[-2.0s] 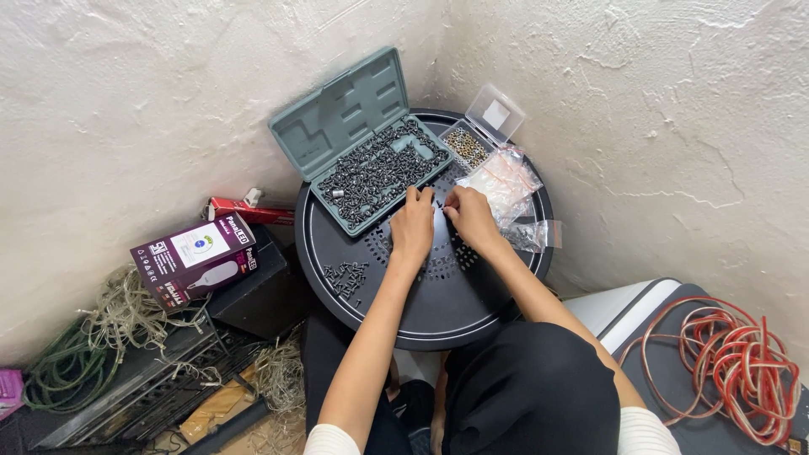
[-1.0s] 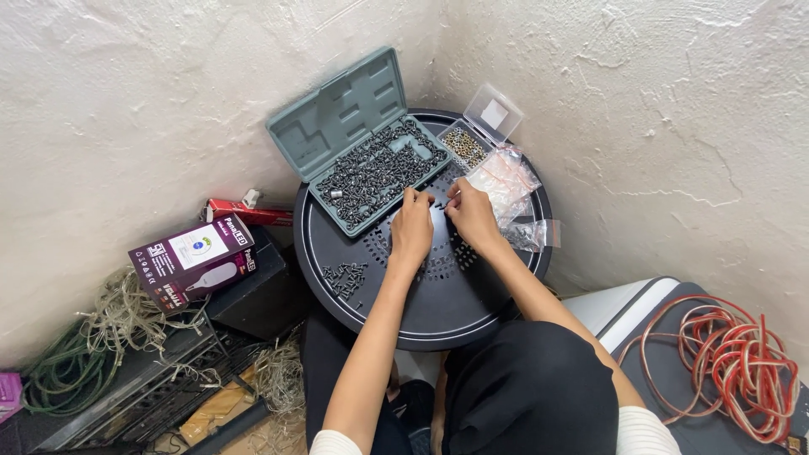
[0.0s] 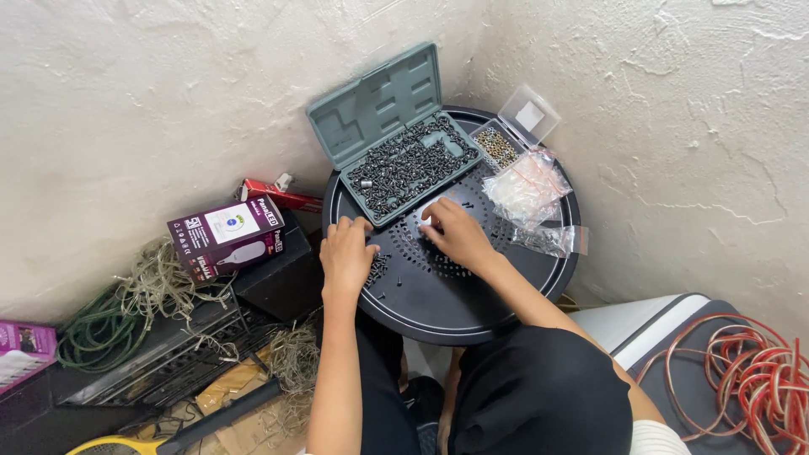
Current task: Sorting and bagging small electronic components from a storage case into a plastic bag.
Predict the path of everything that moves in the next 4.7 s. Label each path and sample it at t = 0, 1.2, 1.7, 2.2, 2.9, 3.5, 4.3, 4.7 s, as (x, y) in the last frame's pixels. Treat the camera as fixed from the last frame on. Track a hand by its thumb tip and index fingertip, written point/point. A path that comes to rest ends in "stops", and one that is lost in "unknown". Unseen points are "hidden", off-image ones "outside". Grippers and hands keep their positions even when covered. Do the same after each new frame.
pair of small black screws: hidden hidden (397, 236) (452, 220) (455, 220) (456, 222) (455, 220) hidden
left hand: (375, 247)/(369, 232) (366, 252)/(362, 251) (396, 240)/(391, 241) (451, 225)/(443, 228) (446, 225)/(443, 224) (448, 229)/(450, 213) (451, 230)/(450, 215) (452, 224)/(451, 214)
right hand: (425, 228)/(425, 220) (380, 259)/(381, 258) (407, 234)/(407, 232) (457, 212)/(460, 214) (464, 232)/(462, 226) (469, 245)/(467, 229) (462, 230)/(464, 224) (473, 217)/(470, 220)

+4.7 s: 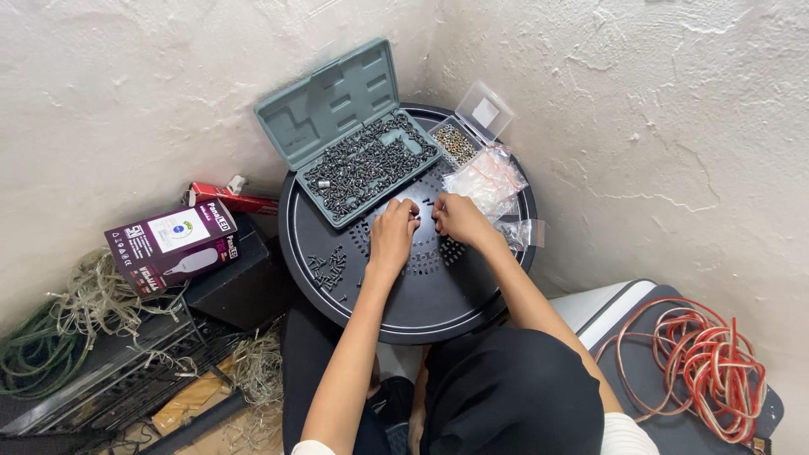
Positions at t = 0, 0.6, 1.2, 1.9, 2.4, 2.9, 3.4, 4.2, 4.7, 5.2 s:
left hand: (417, 223)/(415, 213) (423, 220)/(417, 215) (424, 224)/(420, 214) (338, 251)/(333, 246) (338, 249)/(333, 249) (374, 235)/(372, 233) (406, 223)/(403, 220) (402, 221)/(402, 218) (406, 219)/(404, 215) (407, 217)/(402, 210)
right hand: (438, 215)/(435, 218) (438, 220)/(438, 220) (448, 215)/(447, 216) (358, 283)/(355, 268) (357, 283)/(360, 278) (379, 238)/(383, 232) (419, 213)/(416, 216) (419, 216)/(417, 215) (419, 214)/(418, 214) (427, 204)/(425, 203)

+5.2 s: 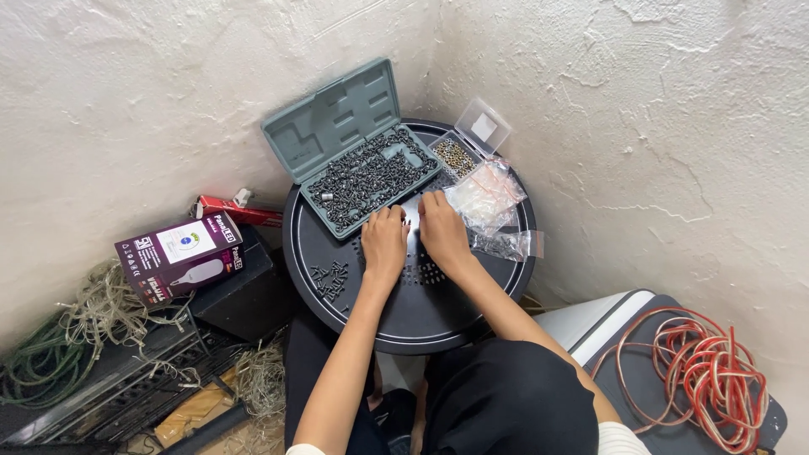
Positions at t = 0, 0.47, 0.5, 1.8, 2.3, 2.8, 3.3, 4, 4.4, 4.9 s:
left hand: (407, 228)/(403, 220) (411, 226)/(407, 221) (412, 225)/(408, 221) (413, 230)/(408, 222) (411, 231)/(406, 223) (326, 246)/(332, 248) (339, 265)/(338, 258) (339, 251)/(337, 253) (378, 239)/(380, 234) (411, 240)/(409, 237)
right hand: (427, 215)/(424, 213) (443, 219)/(442, 208) (443, 219)/(442, 208) (446, 214)/(436, 213) (432, 215)/(419, 215) (369, 265)/(361, 255) (353, 272)/(356, 268) (361, 267)/(363, 266) (397, 227)/(398, 228) (420, 230)/(420, 229)

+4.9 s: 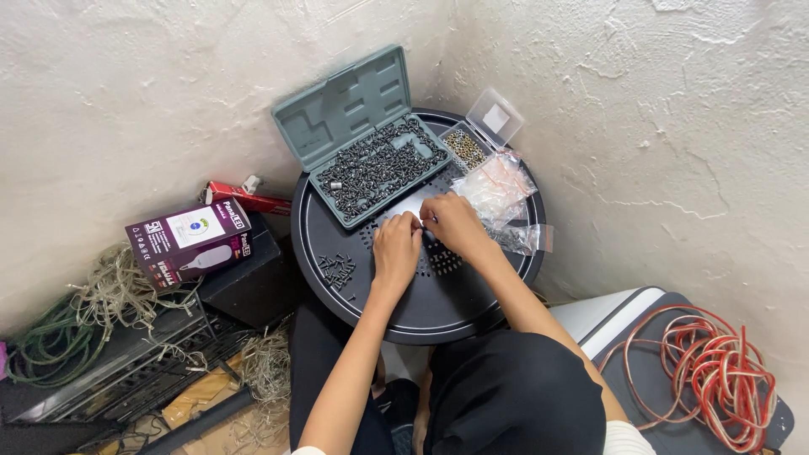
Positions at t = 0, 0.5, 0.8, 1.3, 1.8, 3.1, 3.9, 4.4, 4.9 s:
right hand: (428, 222)/(427, 221) (433, 227)/(429, 223) (436, 226)/(425, 213) (434, 227)/(424, 212) (436, 230)/(424, 212) (453, 208)/(440, 203) (451, 218)/(449, 208) (451, 212)/(442, 207) (445, 207)/(434, 200)

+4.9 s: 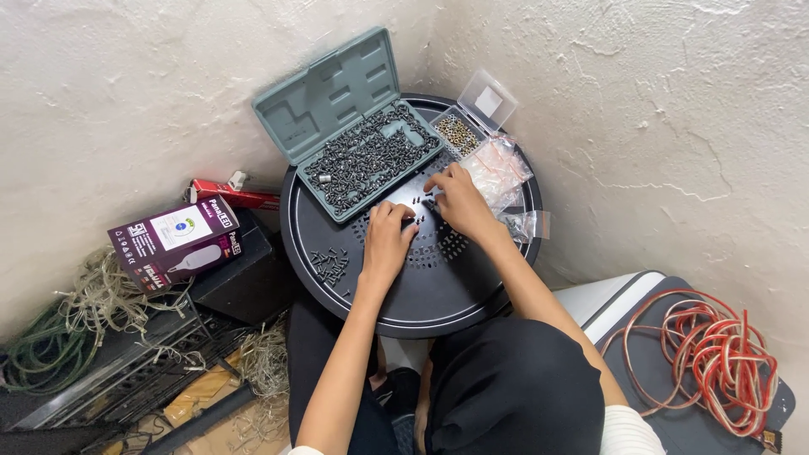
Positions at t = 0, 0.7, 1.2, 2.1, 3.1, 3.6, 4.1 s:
left hand: (416, 229)/(411, 218) (329, 254)/(332, 245) (335, 250)/(329, 249) (389, 225)/(389, 221) (394, 229)/(391, 215) (402, 223)/(393, 216) (401, 225)/(394, 220)
right hand: (439, 198)/(428, 192) (362, 257)/(344, 256) (359, 258)/(357, 255) (402, 219)/(403, 218) (416, 207)/(411, 198) (444, 197)/(439, 191) (440, 203)/(432, 196)

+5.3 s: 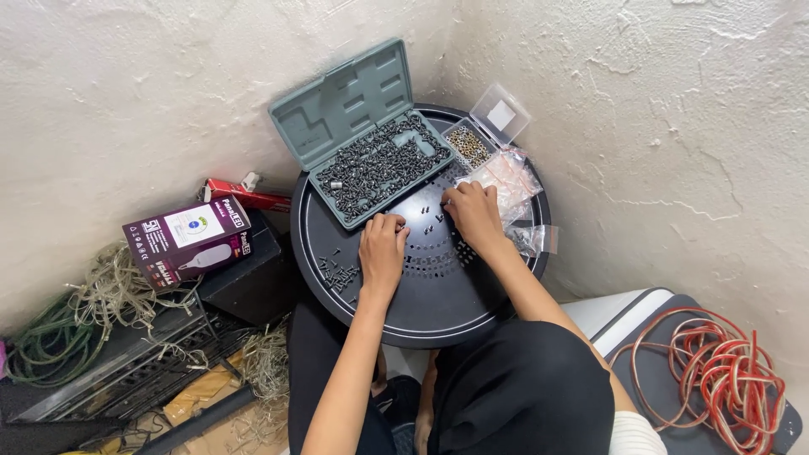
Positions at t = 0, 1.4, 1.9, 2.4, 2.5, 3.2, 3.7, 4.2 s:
small clear zip bag: hidden hidden hidden (500, 169) (500, 169) (420, 203) (420, 209) (420, 216)
left hand: (408, 232)/(402, 225) (407, 235)/(402, 223) (406, 236)/(401, 219) (429, 215)/(432, 205) (436, 213)/(440, 206) (408, 201)/(401, 172) (410, 200)/(412, 186) (408, 203)/(410, 200)
right hand: (447, 208)/(446, 203) (451, 201)/(442, 194) (476, 193)/(505, 170) (485, 187)/(492, 176) (486, 185)/(494, 173) (430, 205)/(420, 192) (428, 211)/(425, 198) (417, 216)/(419, 217)

